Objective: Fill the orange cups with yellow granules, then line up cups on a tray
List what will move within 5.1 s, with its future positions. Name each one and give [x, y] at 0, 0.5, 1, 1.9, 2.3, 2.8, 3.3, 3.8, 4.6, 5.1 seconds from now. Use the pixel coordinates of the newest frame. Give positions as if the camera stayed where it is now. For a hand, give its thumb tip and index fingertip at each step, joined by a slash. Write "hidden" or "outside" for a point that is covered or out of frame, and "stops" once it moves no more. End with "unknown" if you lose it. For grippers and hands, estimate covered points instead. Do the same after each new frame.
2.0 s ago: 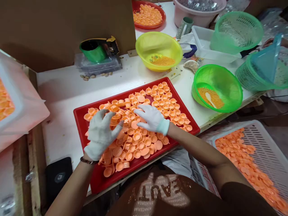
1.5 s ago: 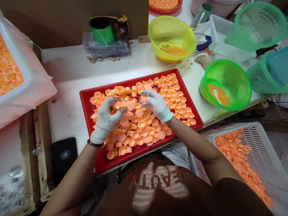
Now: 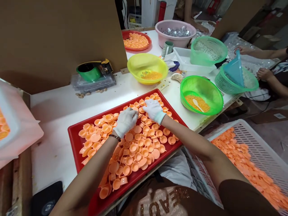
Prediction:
left hand: [137, 113]/[137, 117] [119, 110]/[119, 109] [113, 120]/[113, 120] [119, 115]/[121, 116] [113, 117]/[113, 118] [95, 121]/[98, 121] [104, 120]/[105, 120] [81, 127]/[86, 126] [91, 151]/[91, 151] [122, 153]/[121, 149]
right hand: [147, 110]/[143, 110] [138, 110]/[136, 110] [136, 106]/[139, 108] [133, 109]/[132, 110] [124, 114]/[124, 115] [117, 116]/[118, 116] [114, 117]/[116, 118] [112, 120]/[114, 120] [109, 117]/[108, 117] [143, 124]/[147, 125]

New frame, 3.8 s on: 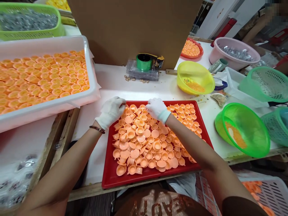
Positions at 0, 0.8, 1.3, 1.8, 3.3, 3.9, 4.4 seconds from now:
left hand: [125, 105]/[127, 105] [124, 127]/[122, 128] [148, 143]/[146, 139] [151, 120]/[148, 120] [158, 150]/[155, 149] [179, 141]/[176, 141] [174, 131]/[172, 130]
right hand: [147, 109]/[147, 111] [148, 106]/[146, 105] [174, 127]/[174, 129] [173, 121]/[173, 122] [182, 157]/[184, 157] [191, 143]/[190, 144] [186, 140]/[185, 141]

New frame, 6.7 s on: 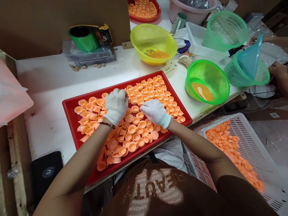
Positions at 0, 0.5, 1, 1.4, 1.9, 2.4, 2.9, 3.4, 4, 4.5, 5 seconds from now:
left hand: [128, 97]/[126, 96] [129, 103]/[128, 103] [116, 104]/[116, 106] [115, 100]/[115, 102] [121, 119]/[121, 119] [129, 118]/[130, 116] [131, 114]/[133, 111] [134, 110]/[132, 111] [132, 114]/[131, 112] [133, 118]/[130, 115] [138, 136]/[137, 135]
right hand: [142, 108]/[142, 110] [140, 112]/[141, 114] [129, 109]/[130, 110] [129, 107]/[131, 108] [133, 115]/[135, 117] [147, 119]/[144, 119] [155, 123]/[153, 123] [153, 118]/[149, 117] [143, 127]/[145, 126] [146, 137]/[145, 137] [159, 130]/[154, 129]

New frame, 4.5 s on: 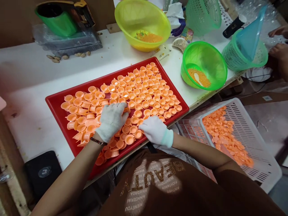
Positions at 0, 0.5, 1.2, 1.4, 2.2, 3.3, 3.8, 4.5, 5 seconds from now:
left hand: [127, 110]/[124, 108] [134, 129]/[133, 128] [141, 128]/[143, 129] [145, 131]/[149, 132] [126, 142]/[125, 137] [110, 128]/[108, 125] unknown
right hand: [143, 129]/[142, 129] [156, 121]/[150, 121] [148, 125]/[153, 124] [155, 128]/[156, 128] [143, 126]/[143, 126] [128, 123]/[126, 116] [116, 113]/[118, 115] [112, 116]/[109, 109] [97, 118]/[100, 117]

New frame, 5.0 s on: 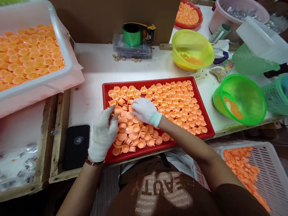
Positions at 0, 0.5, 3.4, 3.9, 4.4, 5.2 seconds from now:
white rectangular plastic tub: [263, 41] [263, 41] [237, 47] [204, 48] stops
left hand: [116, 116]/[114, 108] [123, 124]/[121, 116] [134, 111]/[130, 105] [138, 120]/[138, 120] [125, 103]/[125, 102] unknown
right hand: [133, 111]/[134, 112] [131, 128]/[129, 128] [235, 72]/[242, 67] [180, 93]/[174, 89] [144, 107]/[144, 109] [129, 102]/[132, 102]

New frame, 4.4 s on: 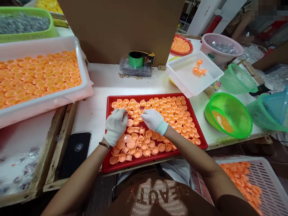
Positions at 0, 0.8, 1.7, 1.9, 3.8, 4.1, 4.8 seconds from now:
right hand: [143, 118]/[142, 120] [130, 113]/[133, 113] [130, 110]/[128, 110] [129, 115]/[132, 114] [126, 127]/[127, 128] [122, 126]/[123, 132] [133, 126]/[131, 127]

